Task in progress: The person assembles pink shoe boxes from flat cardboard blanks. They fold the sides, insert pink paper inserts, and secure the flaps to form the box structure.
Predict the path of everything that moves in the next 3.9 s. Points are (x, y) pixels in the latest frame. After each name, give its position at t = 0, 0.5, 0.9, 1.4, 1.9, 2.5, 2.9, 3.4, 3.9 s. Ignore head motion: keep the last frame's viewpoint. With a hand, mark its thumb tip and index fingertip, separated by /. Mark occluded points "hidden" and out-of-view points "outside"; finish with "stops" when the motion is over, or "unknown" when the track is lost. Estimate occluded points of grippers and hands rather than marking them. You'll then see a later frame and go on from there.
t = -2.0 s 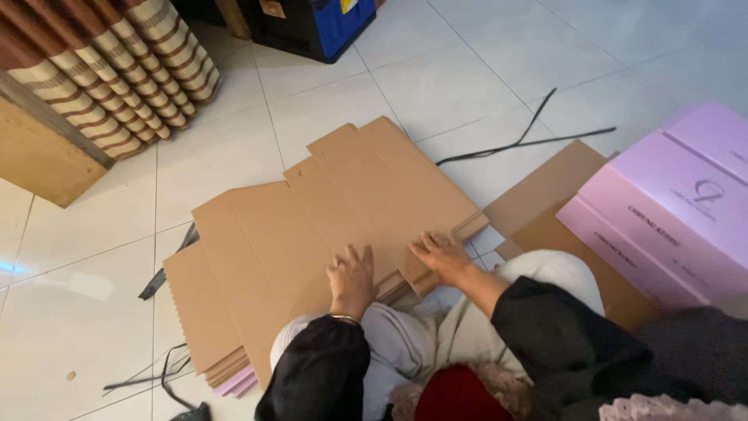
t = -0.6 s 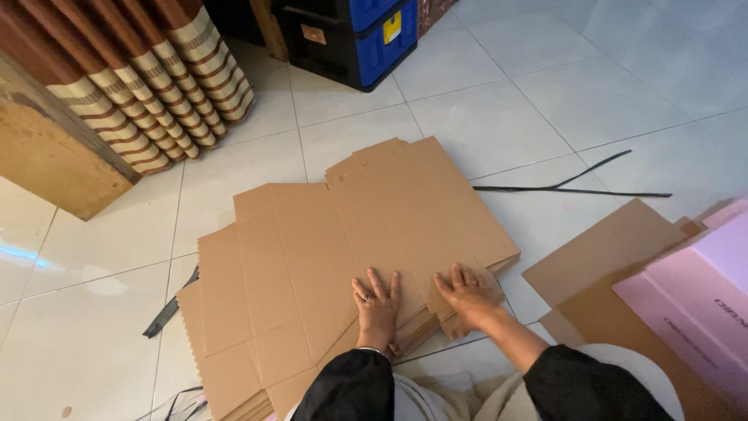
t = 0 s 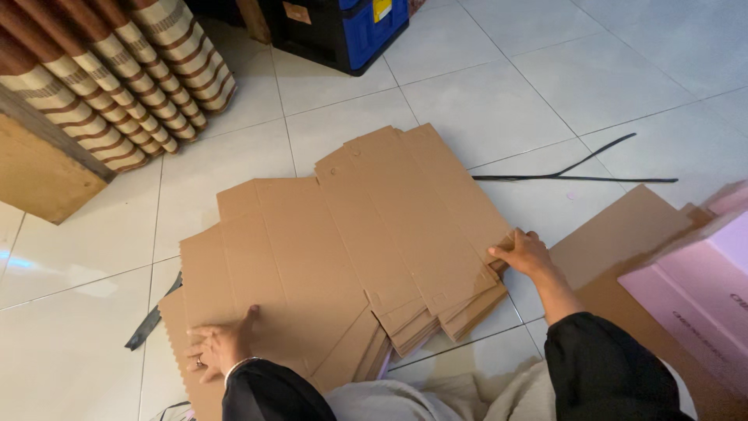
pink and brown cardboard shoe box blank: (333, 257) (367, 230) (327, 256) (328, 261) (336, 266) (335, 268) (340, 267) (347, 269) (344, 258)
left hand: (261, 302)/(180, 331) (276, 292)/(211, 294) (374, 304)/(336, 251) (416, 312)/(417, 281) (410, 267)/(393, 263) (419, 283)/(387, 255) (423, 281)/(385, 250) (398, 341)/(385, 295) (389, 317)/(382, 295)
right hand: (483, 249)/(514, 225) (552, 230)/(561, 225) (497, 265)/(500, 269) (472, 295)/(474, 234) (455, 265)/(463, 259) (451, 267)/(466, 259) (442, 288)/(433, 269) (452, 285)/(438, 276) (422, 293)/(417, 267)

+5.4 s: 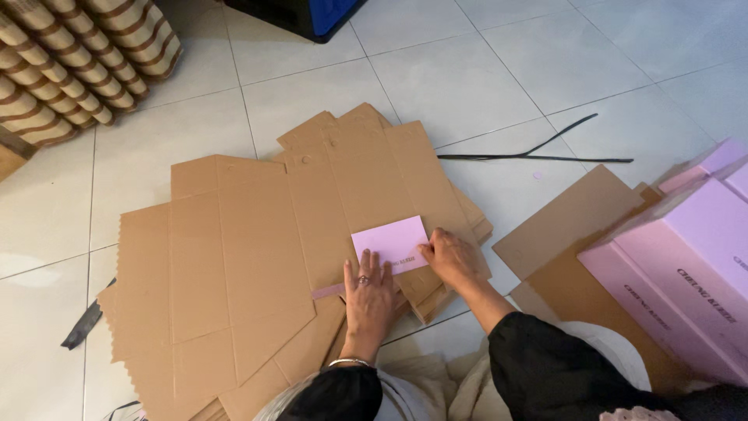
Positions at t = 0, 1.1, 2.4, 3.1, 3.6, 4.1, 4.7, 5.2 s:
pink and brown cardboard shoe box blank: (298, 246) (292, 239) (267, 223) (286, 212) (360, 184) (359, 181) (357, 180) (351, 182)
left hand: (403, 288)/(387, 258) (332, 280)/(290, 234) (312, 267)/(319, 262) (314, 256)/(316, 255) (288, 234)/(266, 230) (316, 259)/(312, 251) (347, 294)/(320, 274) (353, 296)/(330, 284)
right hand: (419, 247)/(435, 244) (412, 262)/(429, 260) (417, 266)/(428, 254) (420, 284)/(433, 268) (376, 327)/(388, 319) (408, 260)/(415, 234) (472, 244)/(478, 227) (441, 259)/(439, 251)

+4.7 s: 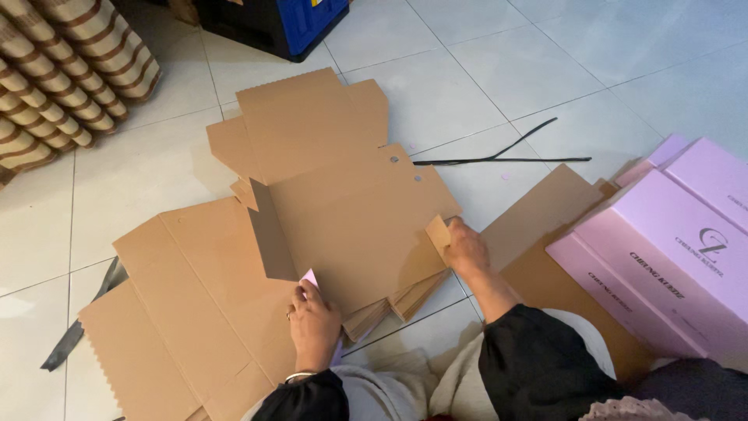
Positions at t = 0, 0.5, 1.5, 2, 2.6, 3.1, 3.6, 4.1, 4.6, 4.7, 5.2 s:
left hand: (328, 297)/(301, 279) (335, 299)/(312, 289) (334, 301)/(314, 292) (339, 312)/(323, 302) (335, 299)/(324, 299) (320, 300)/(297, 296) (316, 295)/(301, 291) (306, 291)/(292, 286) (288, 292)/(261, 269) (284, 290)/(263, 267) (255, 299)/(220, 285)
right hand: (447, 243)/(452, 226) (419, 259)/(417, 251) (429, 247)/(431, 242) (426, 255)/(428, 250) (425, 254)/(430, 255) (441, 243)/(448, 245) (439, 243)/(444, 243) (445, 241)/(446, 238) (438, 247)/(435, 209) (441, 248)/(437, 221) (442, 252)/(441, 242)

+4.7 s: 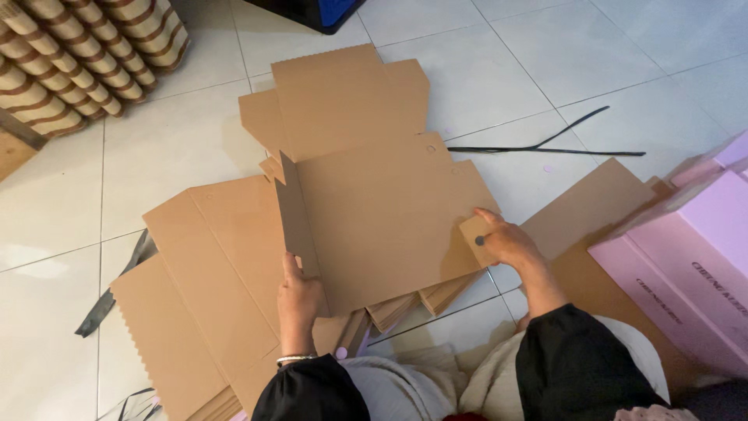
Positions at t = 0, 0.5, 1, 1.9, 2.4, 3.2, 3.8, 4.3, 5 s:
left hand: (316, 277)/(293, 251) (285, 284)/(250, 267) (385, 335)/(388, 260) (293, 244)/(290, 257) (288, 238)/(284, 229) (368, 251)/(344, 256) (366, 238)/(340, 241) (363, 240)/(340, 235) (354, 258)/(359, 230)
right hand: (483, 242)/(479, 213) (481, 245)/(481, 235) (441, 299)/(404, 253) (451, 278)/(418, 261) (442, 256)/(437, 250) (433, 234)/(440, 237) (430, 226)/(428, 218) (427, 225)/(423, 215) (393, 252)/(398, 237)

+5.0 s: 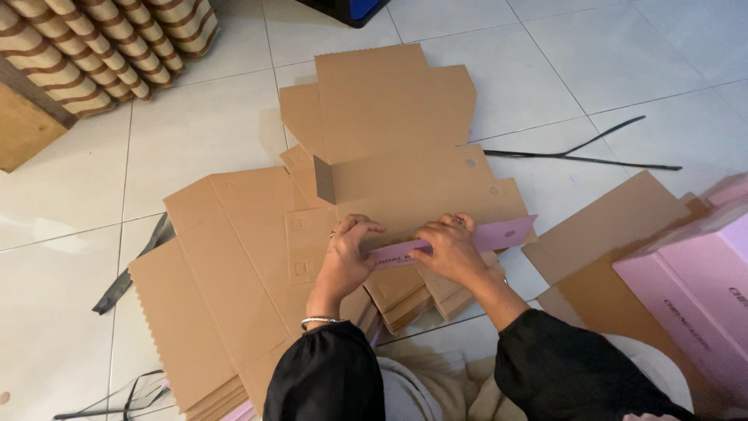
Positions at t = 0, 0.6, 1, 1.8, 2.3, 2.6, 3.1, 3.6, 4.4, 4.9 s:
pink and brown cardboard shoe box blank: (395, 170) (396, 163) (397, 163) (393, 177) (374, 172) (380, 174) (383, 165) (405, 169) (419, 190) (426, 198)
left hand: (373, 259)/(379, 230) (384, 253)/(381, 237) (384, 249)/(380, 238) (334, 274)/(335, 270) (422, 270)/(407, 264) (433, 277)/(420, 275) (410, 263)/(399, 264) (434, 280)/(430, 272) (344, 281)/(335, 284) (343, 298)/(351, 298)
right hand: (411, 255)/(418, 240) (407, 249)/(415, 233) (408, 248)/(418, 236) (495, 284)/(487, 257) (443, 267)/(441, 264) (440, 255)/(429, 235) (469, 251)/(491, 229) (442, 256)/(452, 242) (453, 292)/(428, 249) (428, 258)/(430, 241)

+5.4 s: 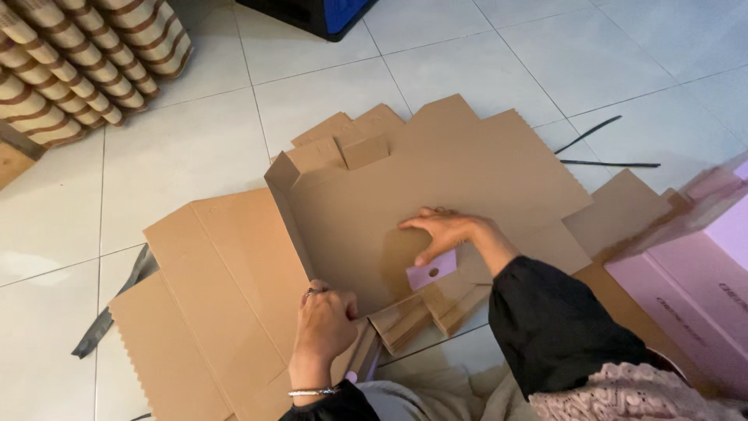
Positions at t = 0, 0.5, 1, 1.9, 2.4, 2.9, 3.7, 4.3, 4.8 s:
pink and brown cardboard shoe box blank: (411, 205) (409, 207) (412, 219) (398, 206) (403, 206) (386, 198) (369, 200) (378, 201) (367, 192)
left hand: (343, 322)/(351, 319) (341, 320)/(352, 316) (330, 309)/(341, 308) (407, 286)/(418, 268) (455, 323)/(451, 296) (421, 288)/(392, 279) (350, 267)/(335, 255) (363, 275)/(331, 250) (389, 262)/(361, 237)
right hand: (418, 264)/(400, 225) (371, 160)/(355, 150) (402, 203)/(380, 176) (468, 250)/(444, 232) (463, 255)/(475, 212) (426, 271)/(427, 243) (497, 215)/(505, 205) (440, 238)/(434, 214) (414, 212)/(424, 173)

